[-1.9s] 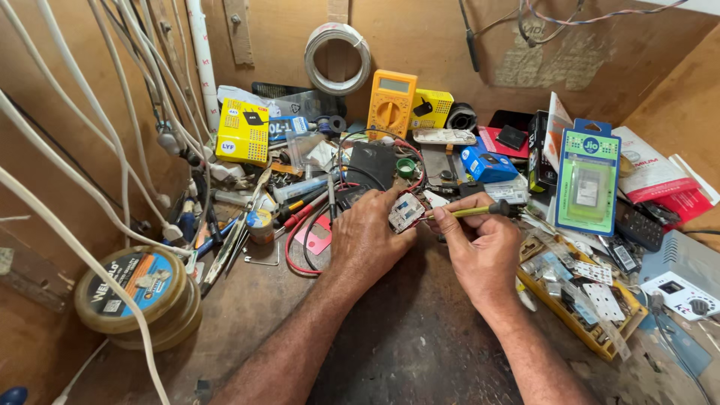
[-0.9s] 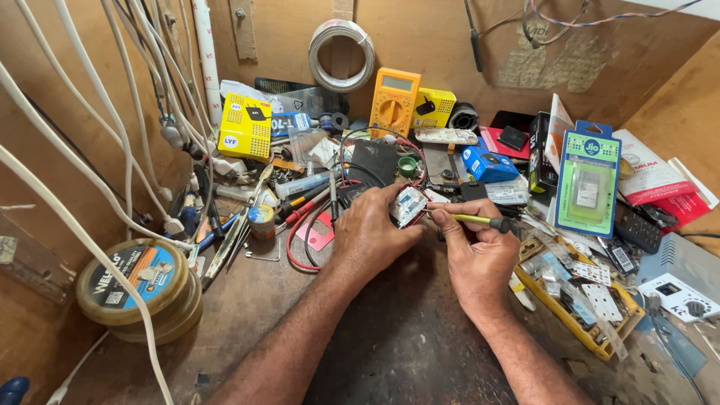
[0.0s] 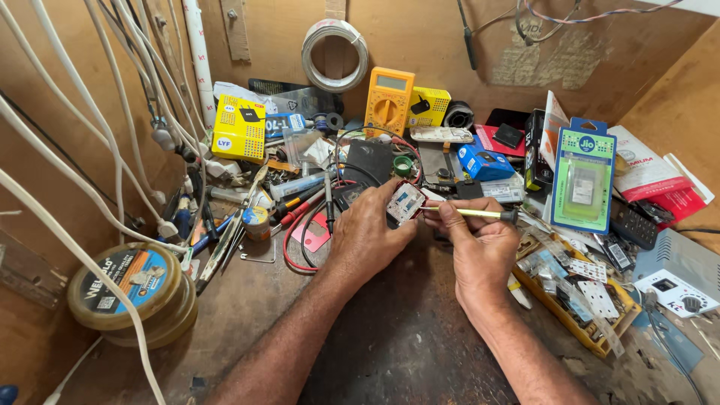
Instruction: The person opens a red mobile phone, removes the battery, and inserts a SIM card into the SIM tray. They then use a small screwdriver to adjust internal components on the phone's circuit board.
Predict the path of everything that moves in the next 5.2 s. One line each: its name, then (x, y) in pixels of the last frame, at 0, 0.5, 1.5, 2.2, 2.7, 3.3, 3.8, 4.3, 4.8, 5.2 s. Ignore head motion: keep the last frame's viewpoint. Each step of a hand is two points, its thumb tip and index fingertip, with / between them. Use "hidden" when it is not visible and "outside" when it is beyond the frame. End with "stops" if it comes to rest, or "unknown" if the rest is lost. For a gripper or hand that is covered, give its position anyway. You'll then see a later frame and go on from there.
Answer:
red mobile phone: (404, 205) (406, 206) (418, 220) (418, 220) (417, 220) (418, 221) (418, 221) (414, 193) (385, 206) (397, 217)
small yellow screwdriver with black cap: (472, 213) (475, 207) (489, 192) (491, 192) (469, 178) (453, 157) (452, 156) (514, 174) (495, 191) (472, 199)
left hand: (411, 223)/(397, 181) (415, 223)/(400, 181) (415, 242)/(418, 195) (417, 242)/(421, 194) (422, 240)/(422, 198) (421, 240)/(421, 200) (420, 241)/(419, 199) (420, 215)/(404, 167) (368, 173)/(406, 177) (381, 181)/(408, 173)
right hand: (445, 205)/(449, 204) (440, 203)/(441, 202) (459, 190)/(460, 192) (460, 189)/(461, 190) (444, 183)/(450, 184) (431, 171)/(437, 182) (430, 169)/(435, 182) (494, 160)/(492, 166) (470, 186)/(467, 186) (438, 195)/(439, 193)

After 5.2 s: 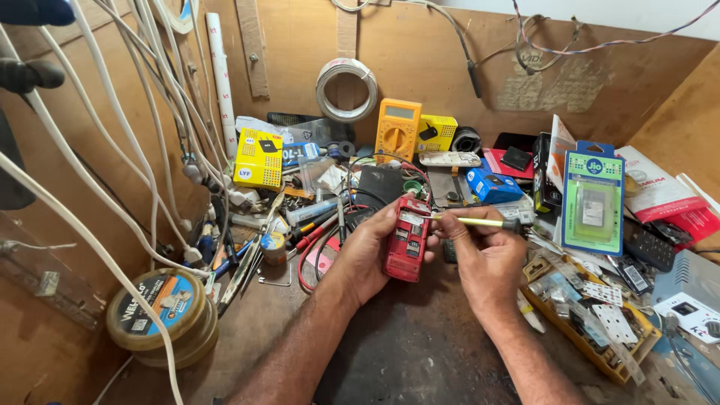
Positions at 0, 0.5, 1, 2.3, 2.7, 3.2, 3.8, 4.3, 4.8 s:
red mobile phone: (408, 239) (411, 243) (409, 242) (413, 224) (416, 230) (416, 229) (418, 232) (421, 237) (423, 237)
small yellow screwdriver with black cap: (479, 222) (470, 224) (472, 223) (505, 218) (490, 222) (485, 225) (480, 224) (490, 214) (488, 218)
left hand: (392, 205)/(418, 197) (397, 210)/(421, 199) (395, 211)/(419, 200) (426, 238)/(410, 189) (426, 244)/(413, 191) (426, 246)/(412, 193) (430, 245)/(417, 203) (428, 253)/(422, 207) (435, 254)/(421, 204)
right hand: (447, 218)/(447, 216) (437, 219)/(439, 220) (443, 217)/(442, 217) (479, 207)/(474, 209) (458, 212)/(459, 215) (451, 217)/(454, 218) (446, 219)/(447, 219) (465, 213)/(464, 218) (472, 213)/(464, 216)

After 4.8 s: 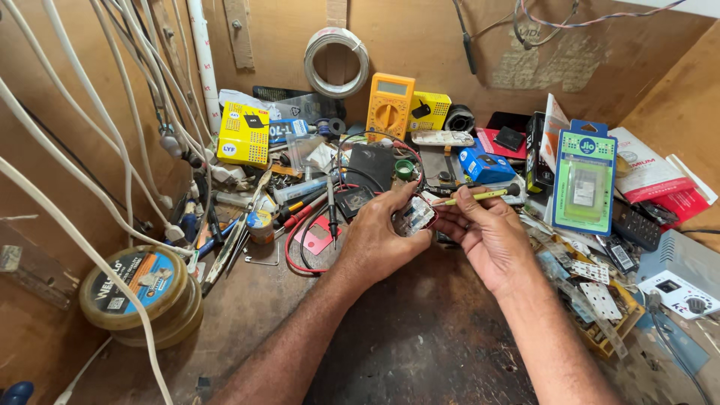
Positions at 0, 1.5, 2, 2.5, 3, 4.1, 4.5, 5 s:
red mobile phone: (414, 215) (426, 234) (422, 223) (390, 209) (389, 213) (425, 192) (407, 185) (401, 198)
small yellow screwdriver with black cap: (479, 196) (481, 192) (507, 186) (486, 180) (467, 195) (482, 196) (463, 208) (475, 223)
left hand: (426, 232)/(412, 181) (421, 256)/(425, 174) (428, 240)/(415, 182) (376, 172)/(412, 178) (378, 178)/(415, 185) (440, 223)/(381, 131) (401, 194)/(402, 184) (398, 203)/(393, 185)
right hand: (464, 191)/(455, 194) (453, 196)/(451, 203) (496, 178)/(477, 190) (471, 187)/(458, 206) (455, 190)/(446, 214) (465, 186)/(455, 202) (446, 197)/(426, 206) (492, 181)/(468, 202)

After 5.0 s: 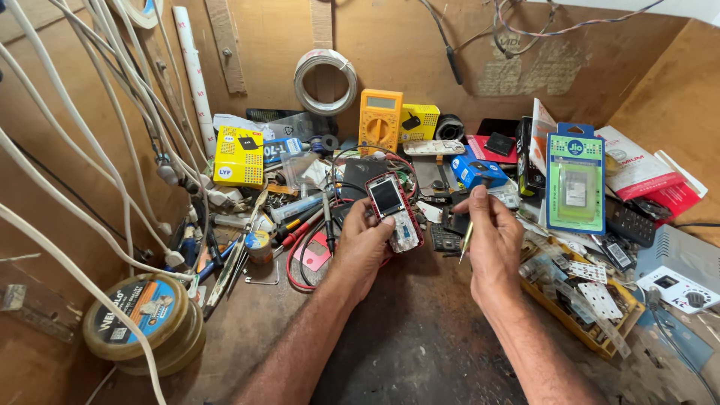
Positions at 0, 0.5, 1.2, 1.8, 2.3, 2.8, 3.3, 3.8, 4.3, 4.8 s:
red mobile phone: (395, 213) (389, 215) (393, 215) (392, 212) (395, 216) (402, 218) (395, 223) (393, 234) stops
small yellow screwdriver with black cap: (468, 233) (480, 204) (456, 221) (461, 215) (456, 210) (475, 205) (476, 209) (466, 211) (459, 210) (467, 206)
left hand: (391, 218)/(386, 200) (419, 223)/(390, 204) (417, 226)/(385, 213) (421, 226)/(382, 208) (419, 227)/(383, 208) (419, 234)/(392, 207) (419, 230)/(379, 182) (416, 231)/(384, 196) stops
right hand: (481, 191)/(460, 212) (455, 199)/(463, 196) (425, 216)/(433, 217) (431, 211)/(437, 209) (428, 205)/(434, 200) (452, 198)/(453, 201) (451, 199)/(453, 205) (439, 202)/(443, 203) (432, 201)/(437, 203) (442, 198)/(445, 199)

